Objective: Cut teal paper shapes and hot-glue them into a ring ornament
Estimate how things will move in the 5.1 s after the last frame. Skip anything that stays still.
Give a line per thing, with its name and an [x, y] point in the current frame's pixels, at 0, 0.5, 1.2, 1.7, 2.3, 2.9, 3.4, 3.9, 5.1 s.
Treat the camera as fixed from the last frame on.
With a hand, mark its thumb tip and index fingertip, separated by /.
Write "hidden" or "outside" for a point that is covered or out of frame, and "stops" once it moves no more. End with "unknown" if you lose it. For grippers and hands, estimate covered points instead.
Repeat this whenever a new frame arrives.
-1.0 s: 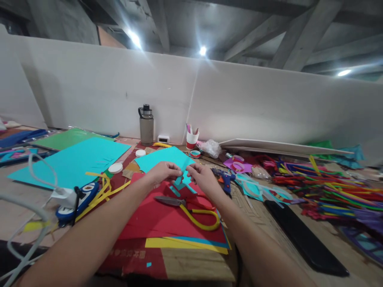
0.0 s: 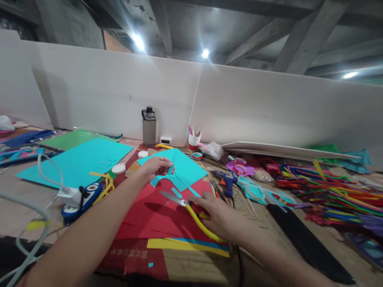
yellow-handled scissors: [193, 211] [208, 189] [204, 193] [205, 195] [205, 196] [202, 201] [191, 222] [200, 174] [199, 172]
small teal paper piece: [171, 170] [173, 173] [174, 176] [174, 178] [173, 179] [171, 184] [168, 168] [171, 172] [182, 176]
left hand: [175, 164]/[170, 166] [177, 167]/[173, 168] [179, 172]/[176, 173] [179, 174]/[176, 175] [178, 176]/[175, 176] [175, 181]/[170, 183] [173, 166]/[168, 167] [175, 169]/[171, 168] [183, 172]/[178, 174]
right hand: [202, 214]/[188, 199] [203, 192]/[201, 192] [200, 200]/[203, 206] [202, 199]/[205, 207] [201, 203]/[199, 206] [200, 207]/[198, 212] [195, 221]/[190, 218] [190, 179]/[191, 170] [188, 177]/[191, 168]

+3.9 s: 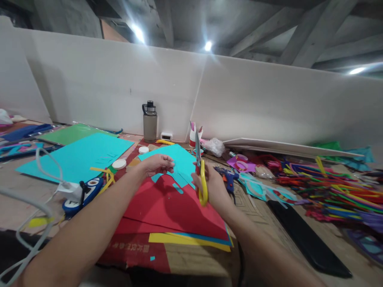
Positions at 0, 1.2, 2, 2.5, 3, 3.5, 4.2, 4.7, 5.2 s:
yellow-handled scissors: [202, 170] [200, 167] [200, 168] [197, 169] [192, 171] [195, 168] [201, 164] [207, 161] [202, 163]
small teal paper piece: [172, 167] [184, 172] [183, 174] [181, 173] [186, 174] [187, 175] [191, 171] stops
left hand: [176, 165]/[172, 164] [184, 168]/[179, 170] [171, 174]/[176, 174] [174, 171]/[175, 171] [183, 176]/[184, 173] [184, 178]/[186, 174] [190, 170]/[184, 170] [194, 175]/[191, 173] [193, 176]/[190, 177]
right hand: [192, 175]/[192, 166] [189, 173]/[192, 164] [191, 173]/[192, 164] [191, 176]/[190, 166] [191, 178]/[188, 164] [194, 177]/[191, 166] [196, 169]/[198, 158] [200, 166]/[204, 156] [196, 170]/[198, 159]

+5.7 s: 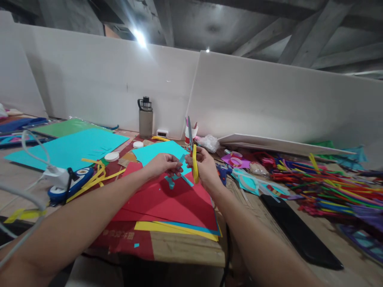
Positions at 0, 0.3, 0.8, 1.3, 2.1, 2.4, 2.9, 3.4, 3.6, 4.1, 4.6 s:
small teal paper piece: [183, 160] [185, 161] [183, 166] [184, 160] [184, 161] [186, 162] [185, 162] [185, 162] [182, 161] [176, 153] [186, 161]
left hand: [184, 164]/[180, 167] [184, 162]/[182, 168] [184, 163]/[180, 169] [187, 161]/[182, 165] [190, 164]/[185, 167] [187, 161]/[187, 165] [187, 161]/[185, 164] [187, 160]/[185, 164] [184, 157]/[182, 161] [180, 150]/[177, 153] [188, 158]/[185, 161]

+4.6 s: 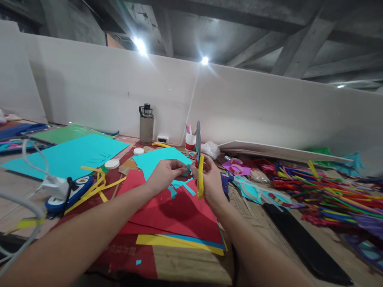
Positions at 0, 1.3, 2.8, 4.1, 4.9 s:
yellow-handled scissors: [200, 162] [191, 172] [190, 173] [190, 172] [205, 165]
small teal paper piece: [189, 170] [173, 156] [174, 158] [183, 176] [182, 166]
left hand: [191, 167]/[188, 170] [178, 151]/[178, 152] [179, 154]/[179, 155] [181, 178]/[183, 181] [189, 167]/[187, 170]
right hand: [190, 166]/[195, 157] [183, 172]/[182, 167] [181, 174]/[184, 175] [187, 178]/[184, 164] [191, 167]/[198, 159]

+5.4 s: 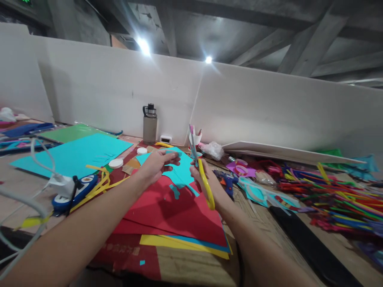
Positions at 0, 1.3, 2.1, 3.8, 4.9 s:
yellow-handled scissors: hidden [194, 176] [194, 175] [194, 173] [202, 167]
small teal paper piece: [174, 152] [174, 153] [174, 153] [184, 175] [180, 166]
left hand: [179, 154]/[178, 155] [177, 153]/[178, 154] [178, 153]/[178, 153] [188, 186]/[188, 183] [184, 165]/[181, 168]

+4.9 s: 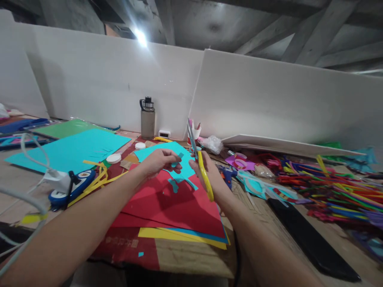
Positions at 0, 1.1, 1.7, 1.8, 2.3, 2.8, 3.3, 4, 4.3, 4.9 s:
yellow-handled scissors: [200, 161] [192, 172] [192, 173] [192, 173] [192, 175] [189, 180] stops
small teal paper piece: [178, 160] [169, 150] [169, 150] [169, 150] [172, 162] [177, 168] [185, 167] [178, 159] [173, 158] [170, 157]
left hand: [182, 159]/[179, 162] [171, 155]/[170, 156] [171, 155]/[171, 156] [171, 154]/[171, 156] [176, 160]/[172, 163] [180, 170]/[177, 175] [185, 164]/[184, 163] [181, 156]/[178, 159] [176, 154]/[172, 158] [175, 154]/[172, 155]
right hand: [189, 161]/[191, 157] [182, 171]/[186, 177] [181, 174]/[188, 180] [181, 173]/[187, 179] [184, 174]/[190, 173] [193, 178]/[194, 177] [189, 164]/[190, 166] [183, 171]/[183, 173] [175, 189]/[177, 187] [177, 189]/[177, 187]

